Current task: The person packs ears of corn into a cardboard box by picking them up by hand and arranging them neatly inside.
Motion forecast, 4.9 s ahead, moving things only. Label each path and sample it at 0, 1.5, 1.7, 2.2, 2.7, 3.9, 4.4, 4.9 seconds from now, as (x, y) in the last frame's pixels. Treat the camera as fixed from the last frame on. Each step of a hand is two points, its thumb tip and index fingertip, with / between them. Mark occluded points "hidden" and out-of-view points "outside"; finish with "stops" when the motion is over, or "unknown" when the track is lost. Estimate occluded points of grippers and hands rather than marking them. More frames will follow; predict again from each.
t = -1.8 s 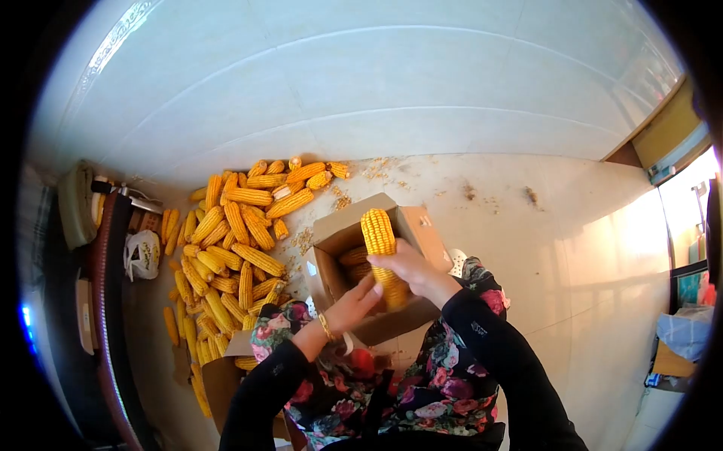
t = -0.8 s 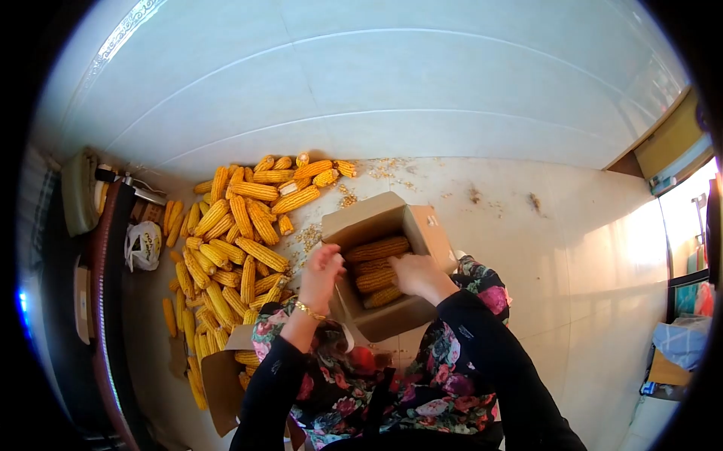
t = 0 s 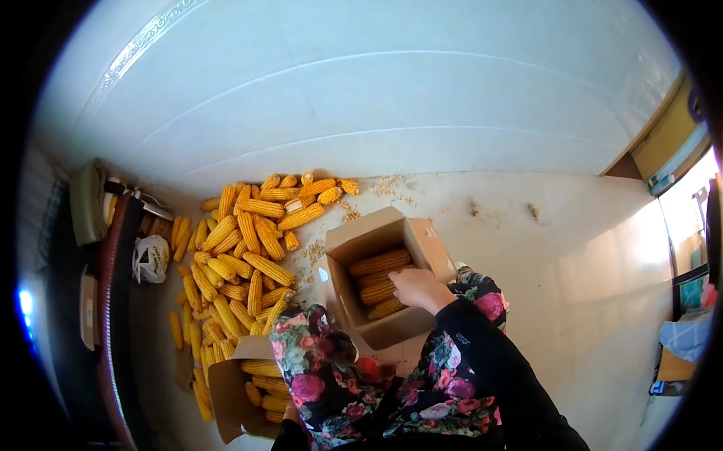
yellow ear of corn: hidden (205, 319) (300, 251) (390, 269) (380, 275) stops
left hand: (298, 399)/(294, 400) (221, 334)/(230, 330) (310, 280)/(314, 277) (384, 326)/(362, 316) (382, 336)/(368, 322) (296, 396)/(295, 395) (294, 392)/(294, 392) (294, 383)/(290, 383)
right hand: (397, 293)/(398, 282) (389, 286)/(389, 275) (371, 262)/(366, 261) (398, 285)/(407, 269) (398, 279)/(391, 262) (395, 293)/(395, 281) stops

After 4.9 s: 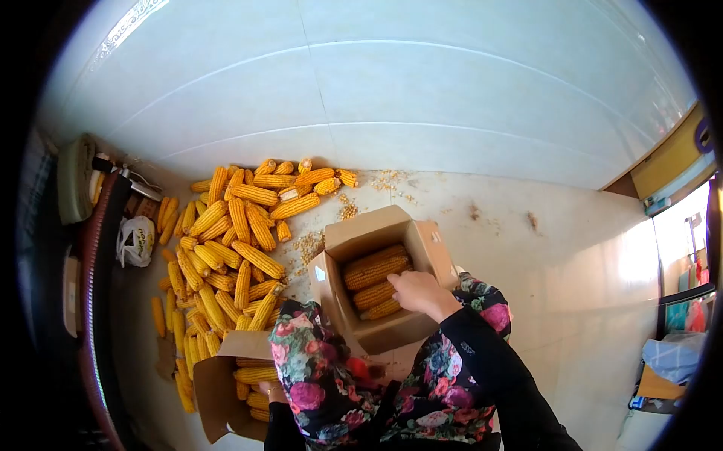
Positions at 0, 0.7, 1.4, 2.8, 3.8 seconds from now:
yellow ear of corn: hidden (209, 309) (393, 301) (367, 256) (367, 256)
left hand: (281, 380)/(276, 380) (201, 317)/(218, 298) (387, 318)/(378, 282) (245, 277)/(230, 263) (282, 381)/(285, 384)
right hand: (396, 296)/(397, 283) (393, 290)/(397, 283) (401, 317)/(390, 283) (401, 283)/(405, 272) (396, 294)/(397, 279)

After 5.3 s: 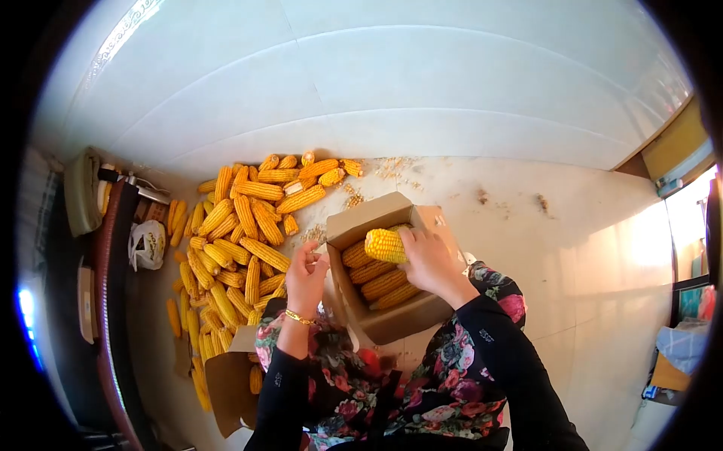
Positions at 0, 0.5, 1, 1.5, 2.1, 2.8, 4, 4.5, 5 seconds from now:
yellow ear of corn: (389, 246) (389, 258) (381, 242) (392, 249) (404, 291) (393, 296) stops
yellow ear of corn: hidden hidden hidden hidden hidden hidden hidden (208, 283) (394, 241)
left hand: (325, 256)/(316, 243) (332, 258)/(328, 248) (336, 260)/(330, 249) (389, 285)/(368, 246) (383, 299)/(377, 275) (283, 384)/(283, 383) (270, 367)/(279, 366) (240, 318)/(227, 300) (353, 265)/(329, 230)
right hand: (404, 263)/(406, 233) (400, 268)/(387, 245) (389, 262)/(390, 230) (399, 229)/(407, 217) (401, 243)/(408, 225) (394, 260)/(397, 248) (389, 266)/(391, 254) (384, 264)/(385, 249) (397, 263)/(406, 232)

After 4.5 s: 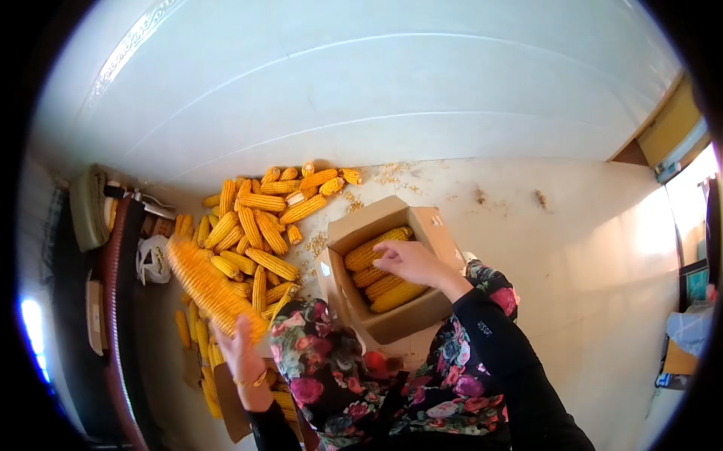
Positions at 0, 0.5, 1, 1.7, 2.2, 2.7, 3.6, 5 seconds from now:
yellow ear of corn: (215, 289) (390, 244) (391, 277) (394, 271) stops
yellow ear of corn: hidden hidden hidden hidden hidden hidden (273, 397) (397, 287)
left hand: (244, 318)/(231, 302) (350, 267)/(325, 235) (345, 260)/(327, 239) (262, 372)/(252, 371) (298, 401)/(293, 395) (299, 402)/(297, 397) (265, 394)/(273, 390) (378, 308)/(368, 284)
right hand: (377, 264)/(379, 250) (392, 263)/(399, 234) (401, 292)/(398, 279) (399, 287)/(398, 274) (401, 291)/(398, 273) (397, 291)/(393, 274) (399, 286)/(397, 270) (416, 260)/(422, 250)

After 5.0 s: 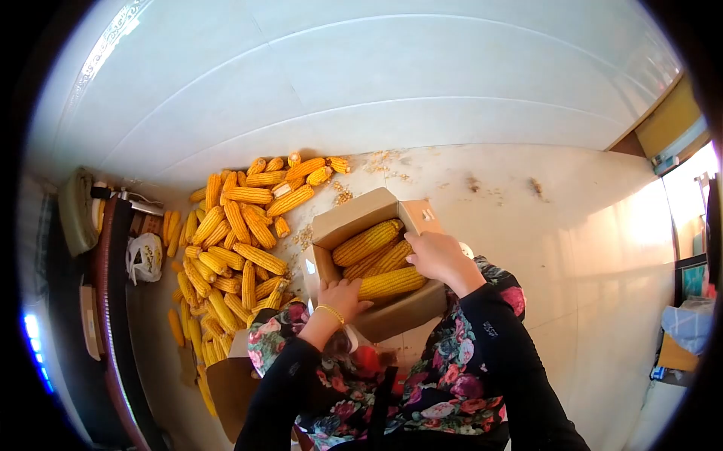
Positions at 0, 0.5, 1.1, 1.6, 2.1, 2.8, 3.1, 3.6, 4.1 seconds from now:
yellow ear of corn: (390, 283) (392, 284) (399, 280) (375, 285) (358, 267) (359, 261) (371, 267) (363, 268) (367, 274)
left hand: (370, 306)/(360, 280) (374, 303)/(366, 276) (384, 288)/(372, 264) (328, 267)/(320, 253) (339, 275)/(332, 255) (349, 276)/(341, 259) (349, 273)/(341, 253) (340, 270)/(330, 249) (245, 283)/(240, 276)
right hand: (411, 256)/(416, 245) (403, 263)/(405, 248) (408, 259)/(412, 248) (397, 280)/(397, 274) (384, 278)/(383, 257) (374, 282)/(381, 258) (387, 273)/(380, 258) (391, 272)/(380, 253) (393, 285)/(388, 263)

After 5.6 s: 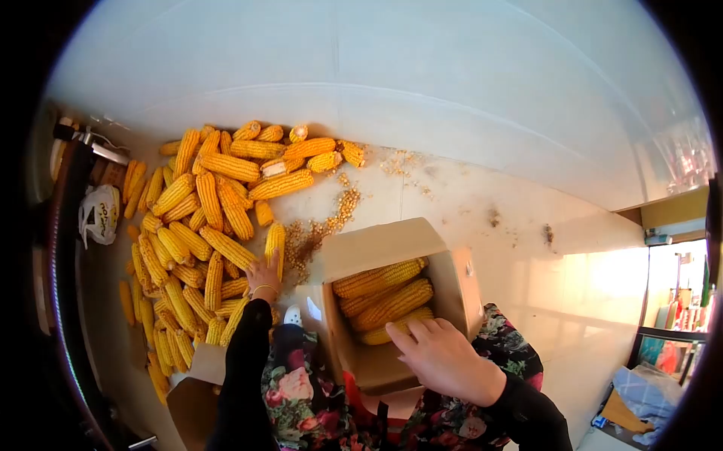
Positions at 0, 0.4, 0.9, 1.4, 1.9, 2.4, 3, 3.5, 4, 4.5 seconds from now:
yellow ear of corn: (275, 250) (281, 266) stops
yellow ear of corn: (214, 282) (215, 271) (225, 285) (407, 305) (400, 331) (391, 338) (392, 339) (393, 341) (397, 370) (397, 370)
yellow ear of corn: hidden hidden hidden hidden hidden hidden hidden hidden (179, 425) (393, 358)
left hand: (281, 275)/(262, 248) (234, 281)/(210, 269) (225, 278)/(232, 285) (286, 398)/(253, 370) (254, 421)/(253, 414) (271, 403)/(265, 396) (270, 402)/(263, 394) (267, 404)/(257, 394) (177, 439)/(160, 435) (383, 366)/(371, 333)
right hand: (411, 358)/(395, 330) (408, 364)/(393, 333) (407, 356)/(397, 326) (401, 342)/(414, 309) (413, 343)/(410, 325) (402, 331)/(401, 332) (402, 344)/(399, 329) (403, 344)/(399, 331) (409, 362)/(407, 343) (415, 371)/(423, 337)

